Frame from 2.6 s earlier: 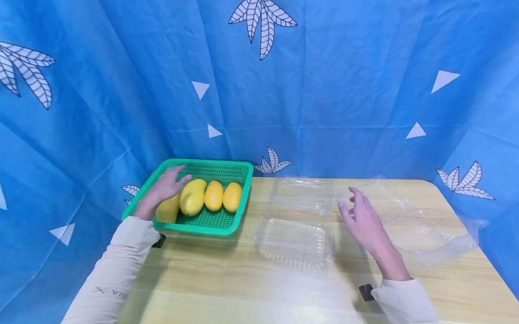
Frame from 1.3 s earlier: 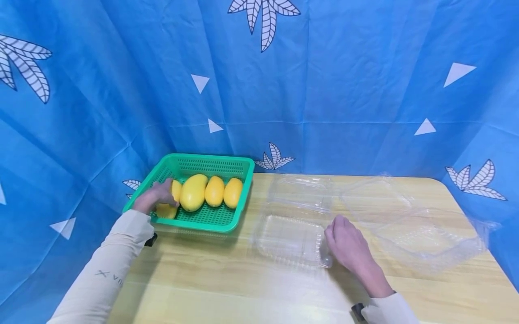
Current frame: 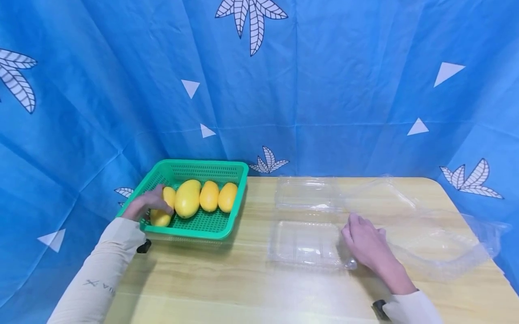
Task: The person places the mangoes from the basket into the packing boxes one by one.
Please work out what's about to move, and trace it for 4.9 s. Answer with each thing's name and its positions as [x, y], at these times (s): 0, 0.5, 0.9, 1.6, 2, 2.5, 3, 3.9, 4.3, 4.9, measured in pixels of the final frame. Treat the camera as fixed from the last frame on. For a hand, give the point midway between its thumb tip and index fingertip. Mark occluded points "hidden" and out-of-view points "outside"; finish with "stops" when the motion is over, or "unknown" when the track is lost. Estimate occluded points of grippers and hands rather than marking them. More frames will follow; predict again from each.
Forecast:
large yellow mango: [163, 207] [161, 204] [159, 191] [193, 178] [212, 174] [231, 176] [241, 178] [255, 182] [261, 186] [272, 192]
left hand: [162, 200] [159, 194] [158, 180] [191, 166] [211, 164] [229, 164] [238, 169] [251, 174] [257, 178] [271, 186]
right hand: [345, 229] [340, 224] stops

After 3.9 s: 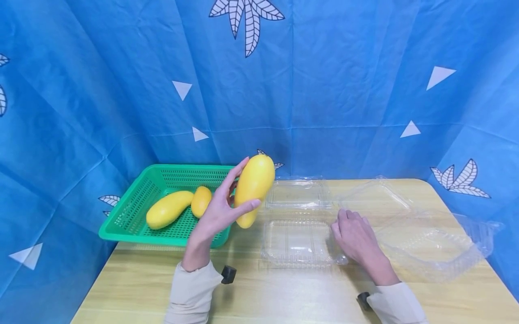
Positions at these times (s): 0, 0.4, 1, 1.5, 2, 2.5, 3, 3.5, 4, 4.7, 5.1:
large yellow mango: [254, 188] [260, 192] [271, 198] [280, 206] [291, 217] [298, 225] [302, 234] [304, 242] stops
left hand: [249, 180] [255, 184] [269, 191] [279, 200] [291, 215] [296, 223] [301, 233] [304, 242] stops

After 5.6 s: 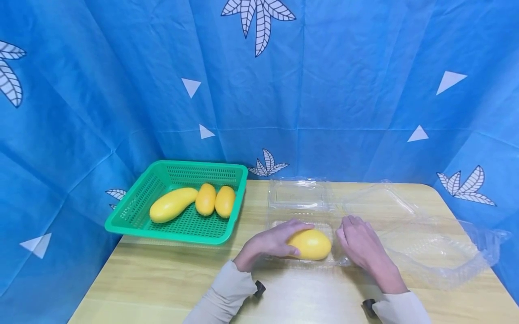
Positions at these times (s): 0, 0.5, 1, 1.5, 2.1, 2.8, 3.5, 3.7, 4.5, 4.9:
small orange-yellow mango: [206, 200] [206, 200] [206, 200] [206, 200] [206, 200] [206, 200] [206, 199] [206, 199] [203, 191] [210, 183]
left hand: [304, 243] [303, 235] [268, 189] [235, 165] [215, 169] [206, 182] [207, 191] [208, 194] [205, 184] [211, 174]

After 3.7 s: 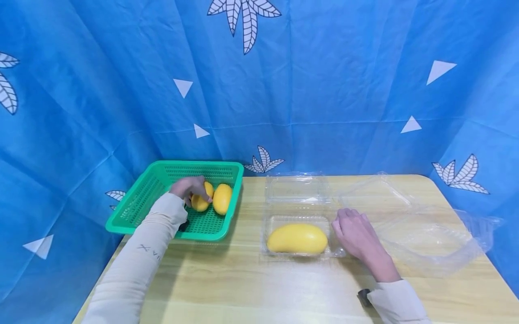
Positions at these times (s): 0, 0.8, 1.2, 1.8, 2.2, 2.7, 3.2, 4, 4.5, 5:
small orange-yellow mango: [202, 197] [199, 189] [204, 181] [212, 168] [225, 170] [223, 171] [235, 175] [263, 183] [275, 195] [286, 211]
left hand: [205, 192] [202, 183] [207, 173] [212, 159] [222, 164] [219, 167] [230, 171] [259, 176] [274, 188] [285, 207]

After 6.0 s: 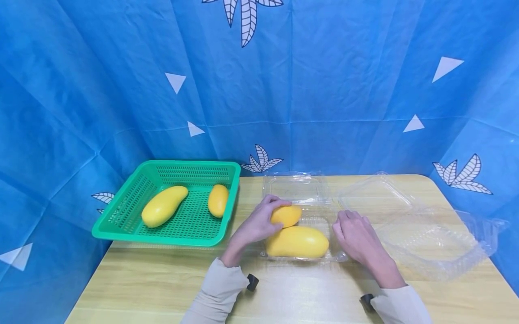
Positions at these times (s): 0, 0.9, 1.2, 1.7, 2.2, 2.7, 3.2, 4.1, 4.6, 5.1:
left hand: [283, 215] [283, 221] [280, 219] [278, 214] [266, 194] [260, 196] [263, 195] [264, 188] [264, 185] [262, 183]

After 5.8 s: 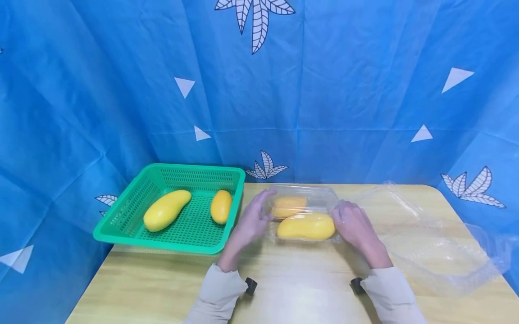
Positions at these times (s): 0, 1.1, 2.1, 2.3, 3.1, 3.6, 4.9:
clear plastic clamshell box: [302, 214] [303, 214] [301, 215] [301, 216] [300, 216] [297, 212] [298, 205]
left hand: [269, 203] [270, 214] [294, 229] [309, 247] [327, 253] [325, 235] [330, 223]
right hand: [334, 212] [337, 211] [337, 222] [338, 224] [337, 223] [335, 219] [336, 216]

